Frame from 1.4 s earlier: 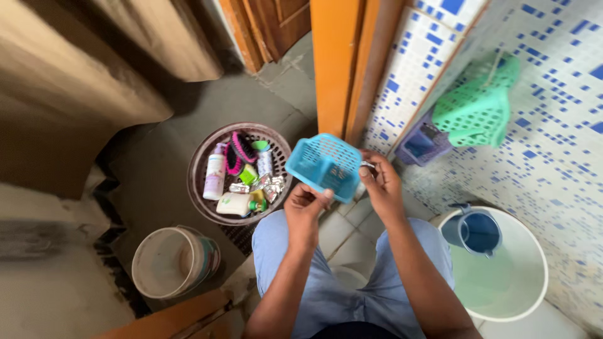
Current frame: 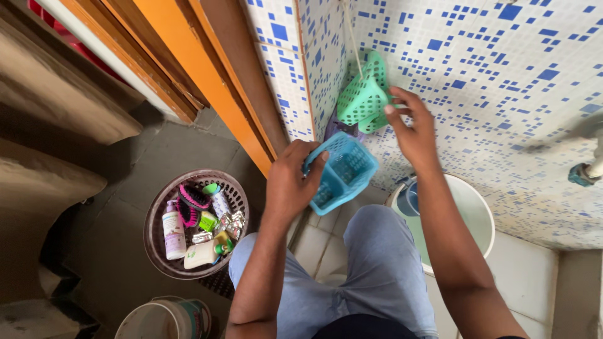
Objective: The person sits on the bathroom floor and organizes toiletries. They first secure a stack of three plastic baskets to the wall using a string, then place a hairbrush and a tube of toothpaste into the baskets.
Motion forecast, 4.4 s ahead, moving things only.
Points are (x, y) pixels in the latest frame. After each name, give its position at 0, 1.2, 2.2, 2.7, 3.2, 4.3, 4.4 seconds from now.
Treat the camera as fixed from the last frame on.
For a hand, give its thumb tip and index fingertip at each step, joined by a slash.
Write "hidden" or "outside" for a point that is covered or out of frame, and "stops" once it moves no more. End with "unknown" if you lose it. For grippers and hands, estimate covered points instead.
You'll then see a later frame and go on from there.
blue plastic basket: (339, 172) (345, 164) (363, 33) (359, 29) (363, 19) (359, 6) (360, 8)
left hand: (325, 154)/(320, 147) (335, 140)/(327, 133) (329, 37)/(325, 16) (328, 30)/(323, 9) (328, 27)/(325, 2) (364, 38)/outside (367, 49)/outside
right hand: (386, 108)/(391, 88) (363, 109)/(369, 82) outside outside unknown

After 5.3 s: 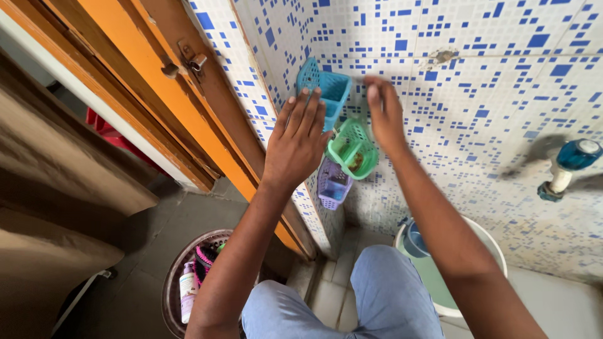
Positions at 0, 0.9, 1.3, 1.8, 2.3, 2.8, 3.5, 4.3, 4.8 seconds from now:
blue plastic basket: (325, 92) (327, 99) (327, 100) (326, 97) (326, 98) (323, 98) (324, 93) (379, 78) (314, 167)
green plastic basket: (353, 150) (344, 146) (348, 152) (352, 149) (355, 150) (346, 152) (322, 171) stops
left hand: (333, 133)/(318, 100) (313, 138)/(328, 117) (310, 143)/(330, 118) (315, 145)/(331, 122) (316, 150)/(327, 122) (315, 145)/(324, 123) (300, 114)/(306, 89) (302, 120)/(303, 122) (296, 165)/(287, 139)
right hand: (369, 92)/(365, 82) (335, 172)/(355, 122) (346, 176)/(367, 125) (364, 174)/(383, 142) (361, 175)/(384, 143) (364, 152)/(385, 129) (319, 125)/(315, 115) (392, 71)/(390, 63) (323, 214)/(315, 198)

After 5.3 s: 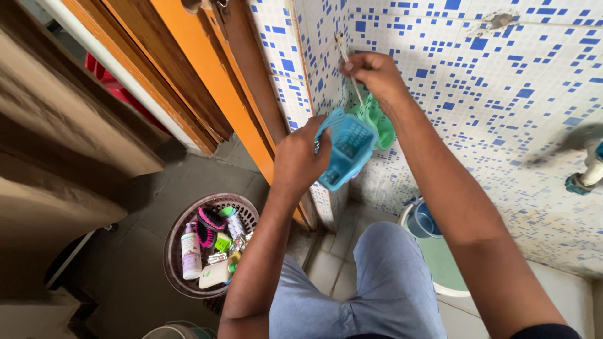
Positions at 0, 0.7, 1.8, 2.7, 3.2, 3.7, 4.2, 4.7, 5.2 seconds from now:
blue plastic basket: (346, 149) (344, 141) (338, 133) (340, 134) (340, 135) (340, 134) (340, 135) (341, 134) (334, 146)
green plastic basket: (379, 124) (362, 99) (351, 85) (368, 106) (369, 106) (369, 106) (365, 112) (375, 106) (367, 102)
white string: (351, 73) (336, 59) (334, 59) (337, 71) (349, 68) (355, 59) (352, 59) stops
left hand: (329, 130)/(325, 113) (330, 122)/(328, 113) (323, 116)/(320, 106) (324, 116)/(322, 104) (324, 117)/(321, 106) (324, 117)/(321, 106) (324, 117)/(321, 106) (325, 116)/(323, 106) (318, 125)/(317, 116)
right hand: (348, 65)/(347, 61) (348, 29)/(341, 28) (351, 27)/(342, 25) (352, 64)/(355, 58) (354, 50)/(352, 50) (344, 21)/(349, 40) (342, 55)/(338, 51) (371, 67)/(369, 50) (351, 106)/(360, 70)

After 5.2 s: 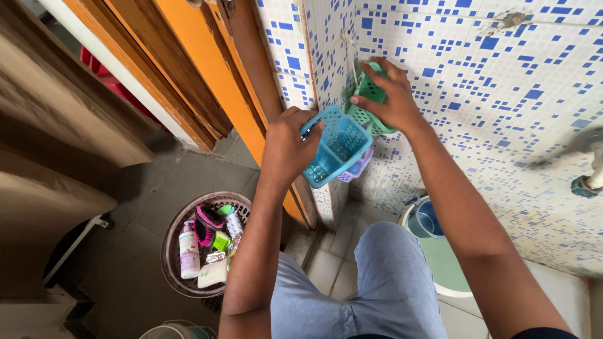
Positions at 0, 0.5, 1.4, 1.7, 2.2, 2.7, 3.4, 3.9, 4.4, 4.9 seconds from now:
blue plastic basket: (336, 146) (374, 111) (355, 54) (356, 55) (358, 48) (365, 47) (361, 49) (362, 48) stops
green plastic basket: (371, 102) (400, 97) (400, 97) (400, 97) (400, 97) (400, 97) (400, 97) (400, 97) (381, 106) (387, 108)
left hand: (321, 124)/(319, 115) (356, 85)/(357, 73) (341, 68)/(337, 48) (345, 76)/(335, 45) (345, 97)/(337, 44) (355, 77)/(337, 53) (362, 91)/(329, 46) (365, 97)/(341, 51) (355, 75)/(353, 56) (339, 78)/(343, 66)
right hand: (354, 104)/(363, 68) (377, 60)/(367, 49) (345, 12)/(349, 7) (348, 13)/(353, 3) (361, 2)/outside (354, 14)/outside (346, 19)/outside (375, 4)/outside (377, 131)/(382, 120) (383, 130)/(388, 128)

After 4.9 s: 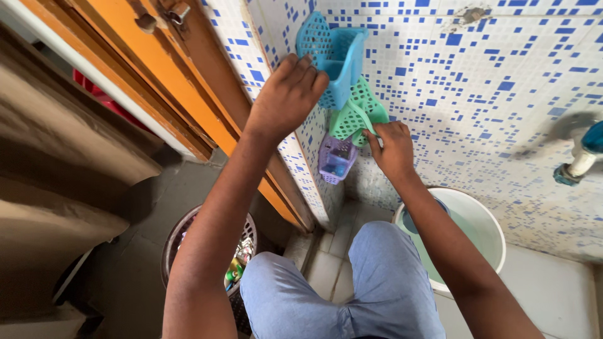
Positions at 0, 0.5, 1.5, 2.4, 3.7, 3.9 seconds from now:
blue plastic basket: (334, 58) (337, 59) (334, 58) (333, 57) (328, 169) (320, 177)
green plastic basket: (360, 113) (356, 115) (346, 116) (352, 123) (343, 121) (346, 116)
white string: hidden hidden hidden hidden (314, 72) (324, 63)
left hand: (311, 87)/(313, 76) (326, 87)/(333, 56) (319, 90)/(332, 71) (313, 96)/(317, 84) (306, 157)/(298, 134) (299, 166)/(293, 143)
right hand: (364, 133)/(369, 131) (414, 73)/(401, 64) (349, 122)/(351, 123) (332, 91)/(353, 31) (326, 61)/(325, 57) (336, 42)/(334, 43)

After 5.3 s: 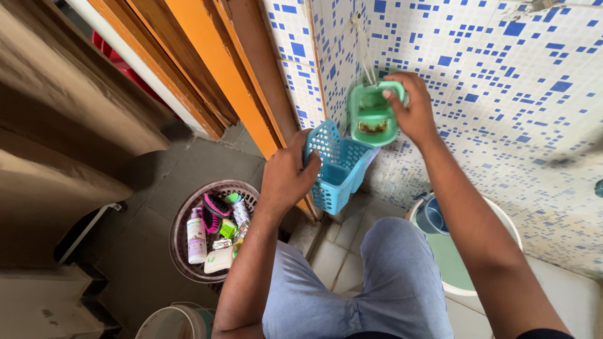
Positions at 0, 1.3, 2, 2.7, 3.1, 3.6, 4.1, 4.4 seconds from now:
blue plastic basket: (337, 167) (341, 164) (401, 88) (374, 45) (376, 39) stops
green plastic basket: (374, 112) (378, 110) (414, 108) stops
left hand: (315, 154)/(310, 130) (318, 150)/(311, 126) (378, 94)/(366, 56) (373, 107)/(365, 60) (367, 83)/(350, 58) (374, 97)/(351, 47) (377, 90)/(349, 48) (385, 99)/(353, 43)
right hand: (383, 92)/(387, 79) (368, 102)/(388, 51) (395, 46)/(382, 42) outside outside outside (360, 1)/outside (364, 1)/outside

